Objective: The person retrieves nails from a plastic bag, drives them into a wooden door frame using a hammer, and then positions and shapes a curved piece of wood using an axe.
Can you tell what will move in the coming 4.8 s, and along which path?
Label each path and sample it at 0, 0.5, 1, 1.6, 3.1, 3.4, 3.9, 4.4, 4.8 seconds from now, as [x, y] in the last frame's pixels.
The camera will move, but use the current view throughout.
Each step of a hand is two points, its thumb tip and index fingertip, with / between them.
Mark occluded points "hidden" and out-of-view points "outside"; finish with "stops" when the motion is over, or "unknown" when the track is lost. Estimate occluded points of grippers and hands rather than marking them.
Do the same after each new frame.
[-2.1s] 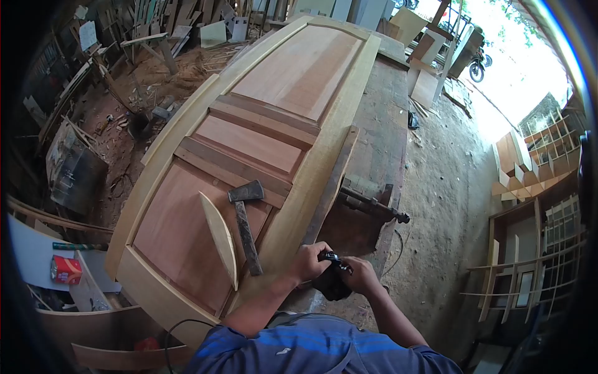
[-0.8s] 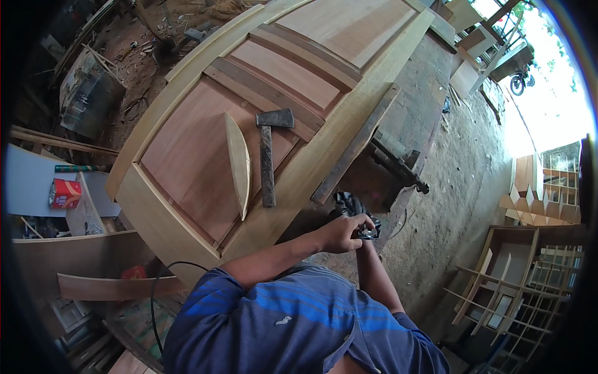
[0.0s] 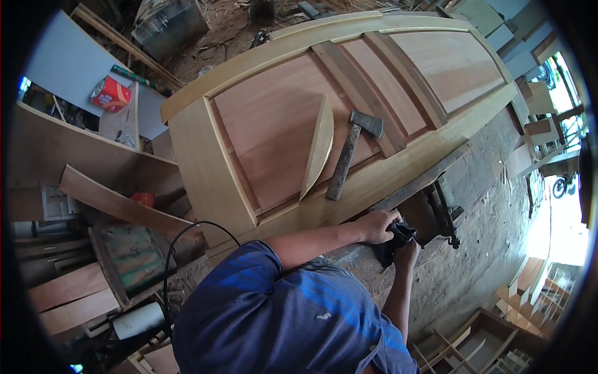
black plastic bag: [396, 240] [390, 243] [383, 244] [385, 241] [398, 231] [398, 231] [409, 239] stops
ball-peen hammer: hidden hidden hidden hidden hidden hidden [374, 242] [370, 244] [397, 272]
bunch of small nails: hidden hidden hidden [397, 245] [388, 173] stops
left hand: [390, 235]/[398, 219] [374, 249]/[380, 234] [364, 243]/[372, 227] [369, 228]/[380, 214] [377, 196]/[376, 182] [370, 201]/[371, 196] [370, 197]/[369, 195] [370, 199]/[370, 196] [378, 192]/[376, 189]
right hand: [398, 236]/[400, 231] [390, 245]/[392, 238] [389, 240]/[390, 237] [399, 247]/[400, 244] [385, 184]/[387, 183] [374, 208]/[384, 202] [439, 245]/[443, 234] [356, 243]/[365, 239] [387, 283]/[396, 277]

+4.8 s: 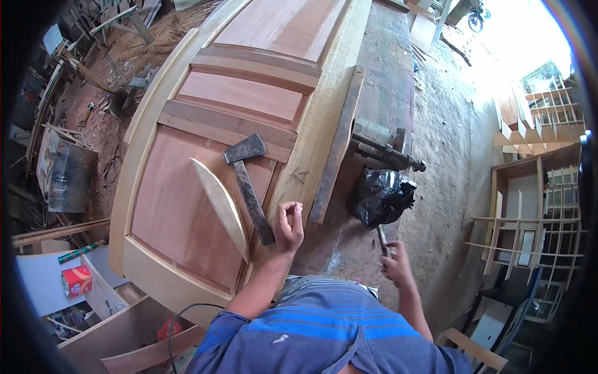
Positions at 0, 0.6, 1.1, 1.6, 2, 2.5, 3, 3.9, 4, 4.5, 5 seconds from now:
ball-peen hammer: [383, 242] [380, 111] [329, 89] [344, 89] [348, 88] [345, 84] [342, 86] [347, 95] [354, 93] [345, 94] [350, 91]
small nail: [298, 205] [310, 96] [302, 93] [308, 76] [318, 81] [319, 81] [319, 82] hidden hidden hidden hidden
left hand: [298, 207]/[296, 205] [311, 97]/[309, 97] [301, 97]/[300, 97] [309, 78]/[307, 73] [318, 79]/[317, 79] [320, 84]/[318, 77] [319, 84]/[315, 73] [317, 85]/[313, 74] [318, 85]/[313, 74] [318, 86]/[313, 74] [306, 80]/[307, 69]
right hand: [381, 259]/[386, 247] [383, 139]/[388, 130] [329, 111]/[335, 91] [344, 111]/[350, 105] [354, 104]/[358, 99] [355, 102]/[357, 95] [355, 101]/[355, 92] [351, 103]/[353, 94] [353, 101]/[355, 90] [352, 106]/[353, 94] [356, 106]/[359, 98]

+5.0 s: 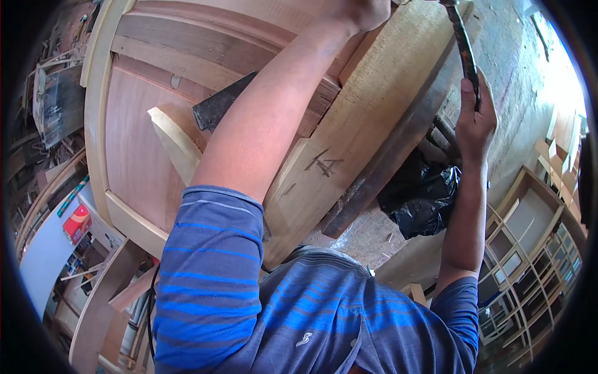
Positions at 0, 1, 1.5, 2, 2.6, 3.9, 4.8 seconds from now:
ball-peen hammer: [463, 47] [486, 43] [494, 51] [456, 31] [478, 36] [448, 88] [462, 62]
small nail: hidden hidden hidden hidden hidden [330, 154] outside
left hand: outside outside outside outside outside [320, 160]/[313, 152] outside
right hand: [465, 81]/[472, 66] [484, 88]/[492, 71] [477, 89]/[492, 70] [466, 80]/[477, 59] [474, 85]/[495, 60] [447, 121]/[457, 95] [457, 108]/[472, 84]

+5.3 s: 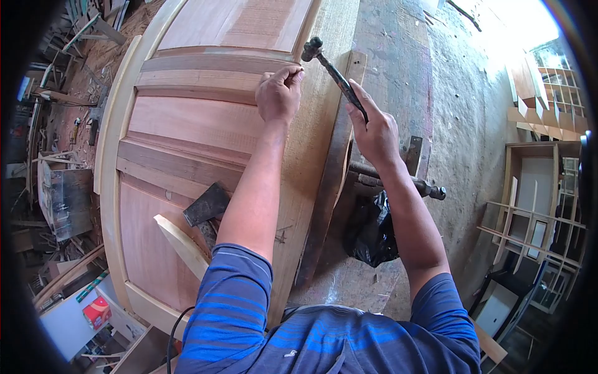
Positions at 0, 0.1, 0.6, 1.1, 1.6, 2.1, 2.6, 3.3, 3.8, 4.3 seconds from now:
ball-peen hammer: [335, 76] [336, 75] [329, 82] [336, 72] [331, 81] [341, 73] [356, 58] [325, 74] [314, 134] [313, 191]
left hand: [302, 72]/[298, 72] [302, 73]/[298, 72] [300, 73]/[297, 74] [301, 73]/[296, 73] [283, 69]/[284, 59] [275, 73]/[278, 60] [275, 75]/[278, 61] [277, 74]/[282, 63] [275, 204]/[277, 192] [284, 231]/[278, 226]
right hand: [349, 107]/[353, 83] [349, 108]/[353, 82] [346, 114]/[347, 88] [348, 112]/[354, 81] [348, 112]/[348, 87] [360, 106]/[359, 77] [360, 101]/[371, 66] [342, 119]/[341, 87] [333, 167]/[329, 134] [331, 222]/[326, 191]

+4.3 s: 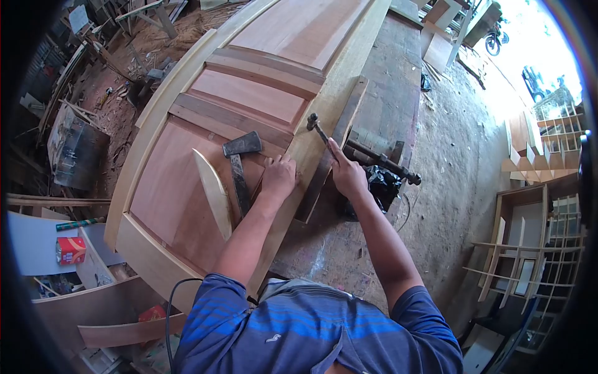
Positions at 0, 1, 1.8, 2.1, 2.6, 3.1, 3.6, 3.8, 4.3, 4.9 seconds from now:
ball-peen hammer: [323, 137] [351, 93] [341, 83] [340, 85] [340, 84] [347, 72] [357, 74] [341, 77] [342, 83] [346, 73]
left hand: [295, 173]/[292, 168] [324, 83]/[321, 81] [323, 87]/[320, 77] [324, 87]/[320, 76] [309, 85]/[312, 70] [308, 86]/[313, 71] [309, 86]/[314, 72] [308, 86]/[313, 72] [308, 88]/[314, 73] [304, 87]/[311, 72]
right hand: [332, 161]/[331, 139] [355, 111]/[359, 96] [351, 103]/[352, 85] [351, 105]/[352, 86] [352, 106]/[351, 88] [356, 98]/[358, 78] [354, 99]/[358, 81] [353, 101]/[352, 81] [353, 106]/[351, 88] [353, 101]/[355, 82]

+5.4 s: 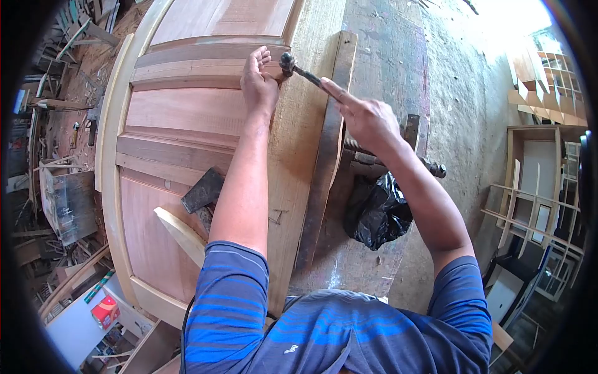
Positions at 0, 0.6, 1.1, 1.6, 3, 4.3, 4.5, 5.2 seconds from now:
ball-peen hammer: [310, 78] [315, 65] [309, 47] [305, 62] [333, 88] [327, 52] [326, 47] [356, 33]
left hand: [260, 73]/[264, 48] [261, 72]/[265, 47] [268, 67]/[258, 48] [267, 68]/[258, 48] [291, 51]/[290, 47] [295, 52]/[289, 41] [297, 52]/[290, 39] [279, 54]/[276, 35]
right hand: [339, 107]/[327, 77] [337, 94]/[330, 65] [333, 74]/[326, 49] [334, 91]/[320, 66] [347, 117]/[347, 89] [342, 79]/[344, 52] [341, 79]/[343, 50] [354, 78]/[360, 50]

